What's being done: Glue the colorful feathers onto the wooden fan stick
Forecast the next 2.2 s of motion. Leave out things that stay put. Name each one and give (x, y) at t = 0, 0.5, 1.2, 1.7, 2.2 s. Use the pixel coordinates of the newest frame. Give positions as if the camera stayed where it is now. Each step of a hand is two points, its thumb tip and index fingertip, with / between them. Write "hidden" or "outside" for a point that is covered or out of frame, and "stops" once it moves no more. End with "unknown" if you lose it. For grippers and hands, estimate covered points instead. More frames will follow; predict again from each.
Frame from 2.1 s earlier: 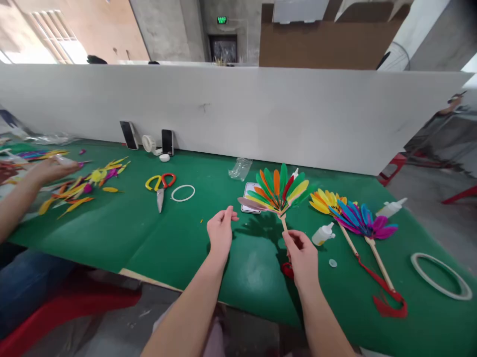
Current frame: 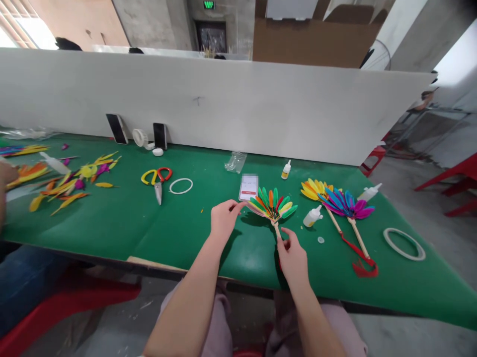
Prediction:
multicolored feather fan with wooden handle: (274, 216) (271, 225) (271, 225) (271, 226) (269, 223)
left hand: (245, 202)/(240, 213) (241, 205)/(242, 193) (298, 274)/(292, 258) (295, 275)/(293, 258) (278, 236)/(283, 242)
right hand: (280, 239)/(281, 231) (280, 243)/(280, 246) (286, 217)/(288, 223) (288, 218)/(291, 223) (290, 223)/(287, 218)

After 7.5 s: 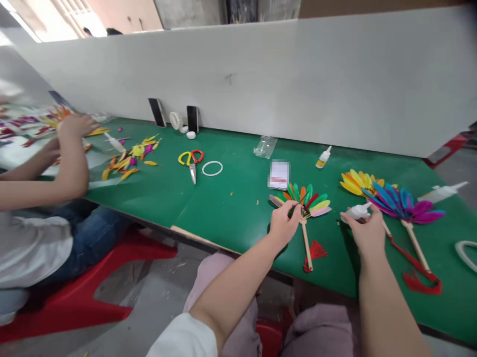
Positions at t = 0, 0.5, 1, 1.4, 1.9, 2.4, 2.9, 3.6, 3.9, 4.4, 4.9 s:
green feather: (292, 210) (291, 211) (296, 218) (290, 191) (290, 198) (288, 201) (287, 203) (288, 202) stops
glue bottle with yellow label: hidden hidden hidden (365, 180) (337, 182) (340, 179) (345, 186) (336, 194) stops
left hand: (299, 207)/(303, 208) (300, 208)/(303, 209) (305, 213)/(308, 213) (298, 190)/(298, 187) (298, 195)/(299, 194) (296, 198)/(297, 197) (297, 198)/(298, 198) stops

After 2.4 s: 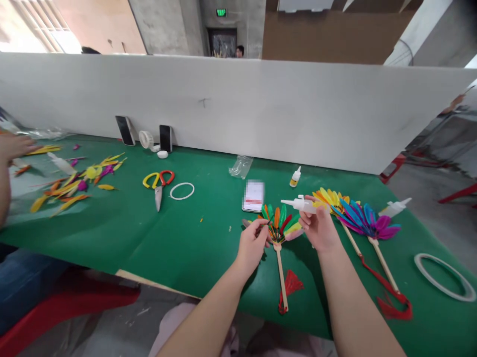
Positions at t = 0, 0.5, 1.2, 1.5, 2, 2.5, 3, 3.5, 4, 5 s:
green feather: (260, 229) (259, 231) (260, 231) (260, 233) (261, 234) (262, 235) (262, 235) (262, 235) (261, 235) (265, 217)
glue bottle with yellow label: (307, 205) (312, 212) (302, 223) (301, 223) (300, 223) (300, 223) (299, 226) (295, 227) (299, 226) (305, 205)
right hand: (320, 207)/(308, 202) (314, 208)/(309, 204) (298, 220)/(297, 217) (297, 220)/(296, 217) (294, 220)/(295, 216) (295, 220)/(296, 217) (288, 224)/(293, 218) (286, 225)/(291, 220) (292, 223)/(295, 219) (321, 201)/(308, 197)

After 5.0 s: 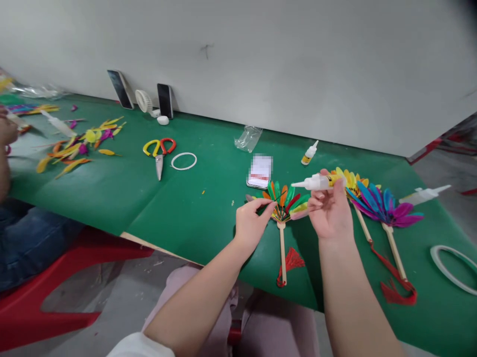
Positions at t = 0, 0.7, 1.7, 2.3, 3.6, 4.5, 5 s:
glue bottle with yellow label: (320, 182) (309, 191) (306, 194) (306, 194) (309, 194) (308, 194) (312, 192)
right hand: (343, 178)/(325, 173) (302, 195)/(311, 182) (297, 199)/(304, 188) (299, 199)/(305, 188) (299, 199)/(308, 187) (298, 200)/(306, 188) (301, 197)/(311, 185)

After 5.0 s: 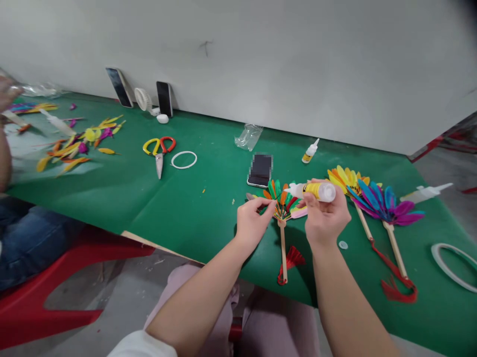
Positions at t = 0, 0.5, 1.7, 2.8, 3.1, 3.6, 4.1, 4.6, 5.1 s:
glue bottle with yellow label: (314, 190) (312, 191) (315, 190) (322, 185) (322, 183) (327, 181) (336, 185) (331, 196) (327, 197)
left hand: (275, 203)/(275, 206) (276, 203)/(276, 205) (275, 203)/(277, 204) (270, 195)/(273, 199) (268, 193)/(270, 198) (268, 193)/(269, 197) (268, 196)/(268, 197) (273, 204)/(274, 205) (276, 208)/(277, 213)
right hand: (303, 195)/(313, 183) (303, 195)/(312, 183) (306, 192)/(316, 182) (322, 187)/(328, 172) (327, 184)/(325, 170) (334, 183)/(330, 172) (350, 185)/(335, 177) (322, 197)/(328, 189) (312, 198)/(322, 190)

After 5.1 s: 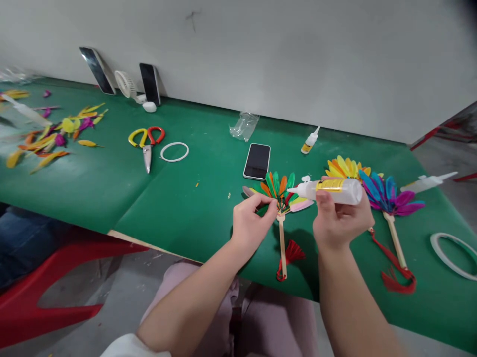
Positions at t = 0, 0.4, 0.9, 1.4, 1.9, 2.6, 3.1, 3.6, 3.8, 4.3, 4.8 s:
glue bottle with yellow label: (331, 189) (328, 190) (328, 190) (324, 192) (330, 189) (324, 190) (321, 189) (354, 181) (327, 188) (327, 186) (343, 183)
right hand: (315, 191)/(325, 183) (314, 192)/(325, 183) (314, 190)/(326, 182) (309, 194)/(320, 184) (315, 190)/(326, 182) (312, 190)/(323, 182) (310, 191)/(319, 181) (360, 181)/(348, 172) (321, 188)/(324, 178) (321, 187)/(327, 178) (333, 180)/(341, 174)

